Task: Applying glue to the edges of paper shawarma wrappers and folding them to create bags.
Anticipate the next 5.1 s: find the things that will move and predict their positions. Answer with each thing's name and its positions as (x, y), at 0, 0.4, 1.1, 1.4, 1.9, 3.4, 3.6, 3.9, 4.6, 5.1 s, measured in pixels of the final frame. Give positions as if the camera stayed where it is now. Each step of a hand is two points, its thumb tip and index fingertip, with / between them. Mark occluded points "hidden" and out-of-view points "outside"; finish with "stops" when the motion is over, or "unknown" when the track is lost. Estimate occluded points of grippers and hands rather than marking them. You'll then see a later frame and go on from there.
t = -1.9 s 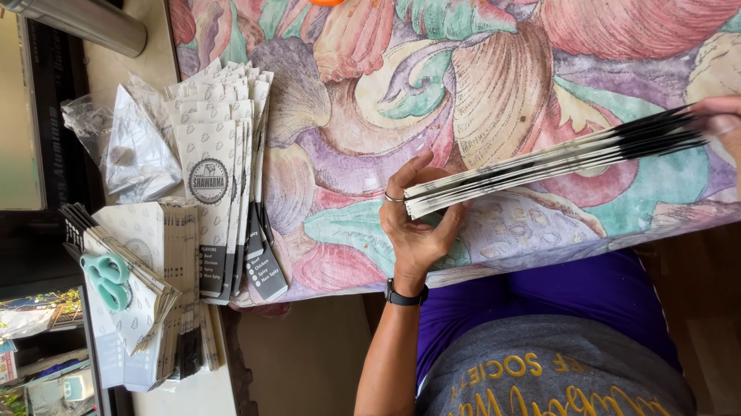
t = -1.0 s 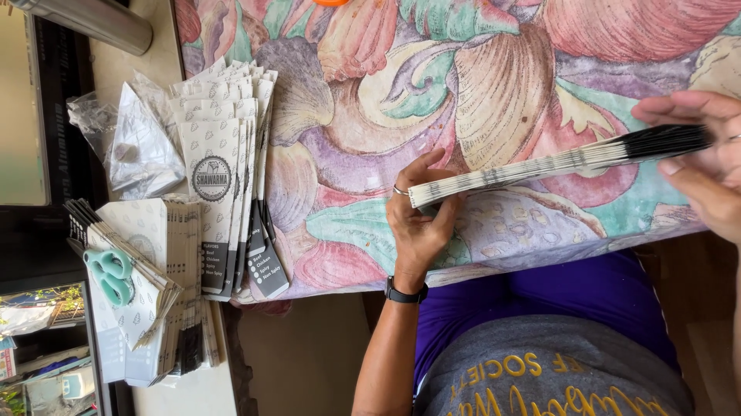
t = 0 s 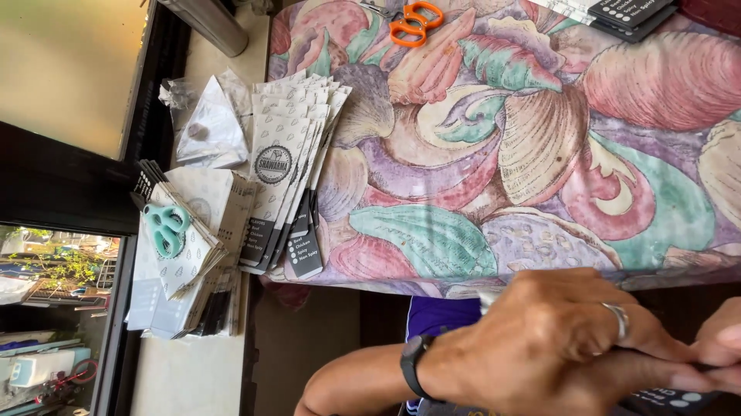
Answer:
squared stack of shawarma wrappers: (654, 395) (620, 307) (597, 280) (579, 284) (610, 244) (533, 190) hidden hidden hidden hidden
loose bunch of shawarma wrappers: hidden hidden hidden hidden hidden hidden hidden (281, 176) (447, 167) (463, 172)
left hand: (683, 388)/(688, 359) (612, 308)/(611, 295) (591, 273)/(585, 250) (562, 253)/(561, 247) (580, 282)/(548, 219) (430, 187)/(418, 154) (344, 179)/(335, 151) (296, 194)/(282, 169) (472, 162)/(453, 134) (470, 195)/(462, 163)
right hand: (707, 341)/outside (657, 320)/(637, 276) (620, 276)/(595, 233) (619, 281)/(611, 247) (637, 241)/(616, 186) (612, 183)/(610, 166) unknown

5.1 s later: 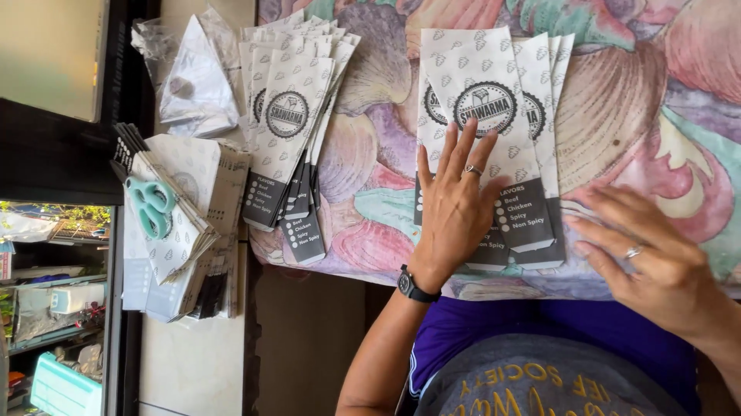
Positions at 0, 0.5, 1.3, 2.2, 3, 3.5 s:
white and black shawarma wrapper: hidden (594, 139) (598, 148) (593, 139) outside outside
white and black shawarma wrapper: (492, 139) (453, 137) stops
left hand: (499, 178)/(493, 140) (475, 215)/(479, 163) (596, 277)/(591, 268) (533, 238)/(555, 213) (629, 249)/(652, 234) (631, 279)/(631, 267)
right hand: (581, 242)/(569, 221) (612, 254)/(605, 230) (619, 279)/(618, 270) (600, 270)/(598, 246) (726, 263)/(724, 252) (646, 279)/(658, 267)

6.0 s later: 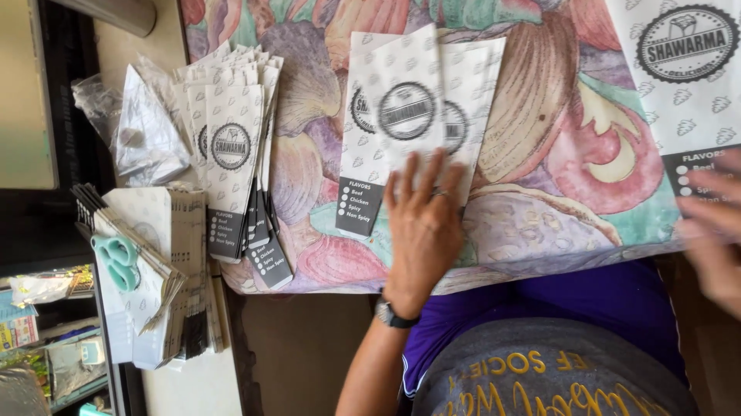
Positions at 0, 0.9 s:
loose bunch of shawarma wrappers: (415, 144) (401, 158)
white and black shawarma wrapper: (412, 141) (560, 117)
left hand: (445, 199)/(462, 166) (453, 213)/(473, 184)

